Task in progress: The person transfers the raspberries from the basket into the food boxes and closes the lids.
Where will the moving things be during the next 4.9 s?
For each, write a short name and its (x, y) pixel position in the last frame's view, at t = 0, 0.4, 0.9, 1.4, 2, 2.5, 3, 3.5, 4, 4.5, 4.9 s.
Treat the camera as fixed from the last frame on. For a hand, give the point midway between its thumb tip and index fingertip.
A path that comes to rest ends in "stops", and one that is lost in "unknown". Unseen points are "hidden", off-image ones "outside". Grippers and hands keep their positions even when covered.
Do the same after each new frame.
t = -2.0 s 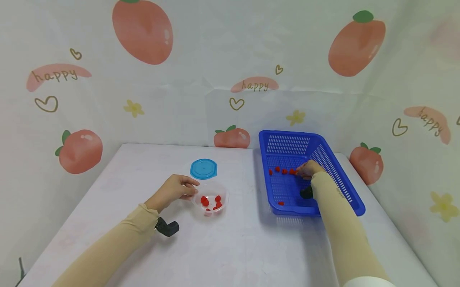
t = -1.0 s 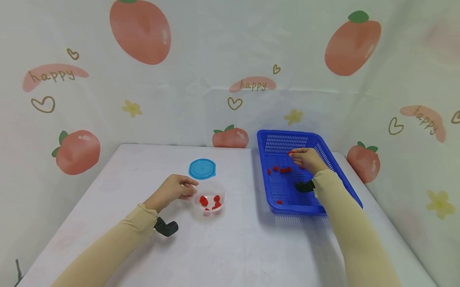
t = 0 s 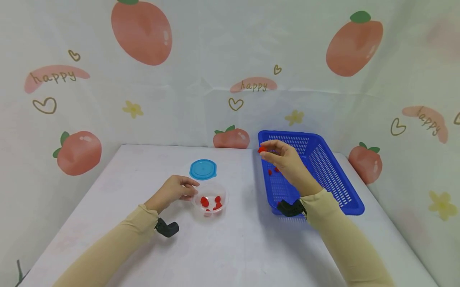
red raspberry: (262, 149) (242, 165) (226, 187) (224, 196) (223, 196) (221, 197) (212, 210) stops
right hand: (259, 150) (239, 166) (223, 189) (221, 198) (219, 200) (219, 199) (220, 199) (226, 190) (270, 140) (293, 131) (289, 154)

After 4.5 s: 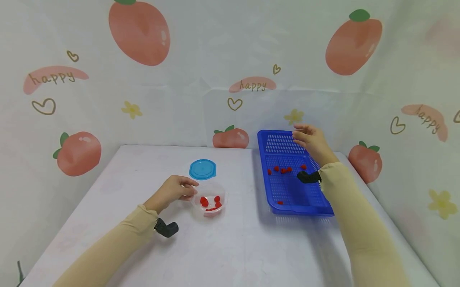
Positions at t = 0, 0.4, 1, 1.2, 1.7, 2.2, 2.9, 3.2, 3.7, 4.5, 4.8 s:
red raspberry: (289, 170) (289, 170) (289, 170) (289, 170) (289, 170) (291, 165) (290, 142) (280, 142) (255, 151) (224, 188) (222, 192)
right hand: (292, 130) (289, 154) (288, 166) (288, 169) (287, 172) (291, 167) (288, 144) (279, 141) (254, 153) (221, 190) (218, 195)

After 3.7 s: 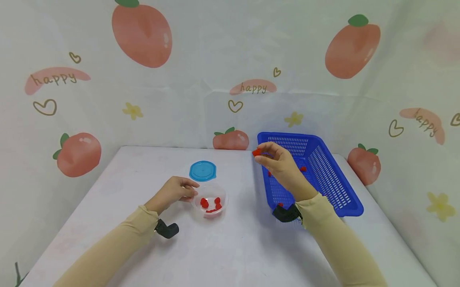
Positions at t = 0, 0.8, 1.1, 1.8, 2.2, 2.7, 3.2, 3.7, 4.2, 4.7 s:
red raspberry: (257, 152) (225, 189) (222, 194) (221, 196) (221, 196) (211, 199) stops
right hand: (255, 154) (222, 192) (219, 197) (218, 200) (218, 199) (217, 199) (218, 198) (236, 174) (276, 132) (291, 143)

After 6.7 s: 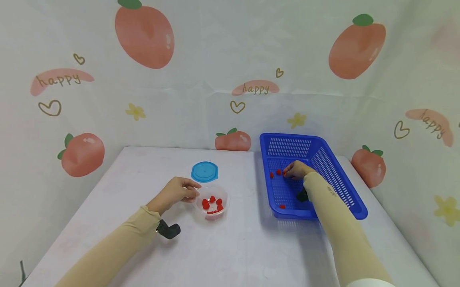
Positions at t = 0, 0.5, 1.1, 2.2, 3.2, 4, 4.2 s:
red raspberry: (285, 174) (290, 159) (286, 145) (241, 169) (225, 193) stops
right hand: (283, 177) (288, 160) (283, 146) (237, 172) (221, 195) stops

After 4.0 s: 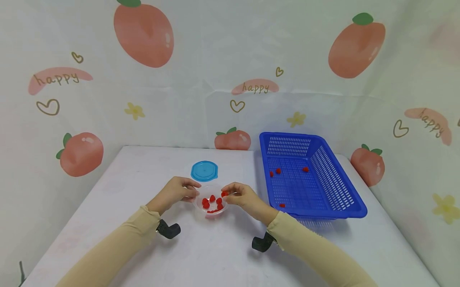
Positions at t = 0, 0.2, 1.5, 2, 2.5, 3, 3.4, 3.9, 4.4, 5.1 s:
red raspberry: (224, 194) (224, 194) (214, 208) stops
right hand: (221, 197) (221, 197) (221, 195) (242, 172) (270, 151) (279, 149) (280, 156) (278, 166) (277, 171) (277, 173)

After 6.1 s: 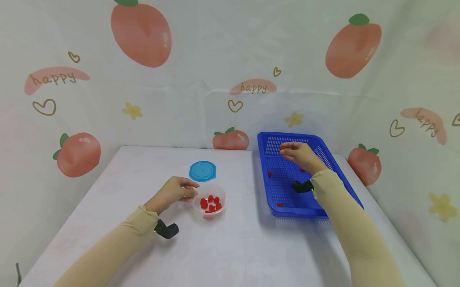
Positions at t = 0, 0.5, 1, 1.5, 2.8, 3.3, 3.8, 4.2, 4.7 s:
red raspberry: (282, 148) (271, 139) (251, 152) (228, 176) (220, 194) (209, 210) stops
right hand: (280, 149) (268, 140) (247, 153) (225, 177) (216, 197) (216, 197) (216, 197) (218, 197) (242, 170)

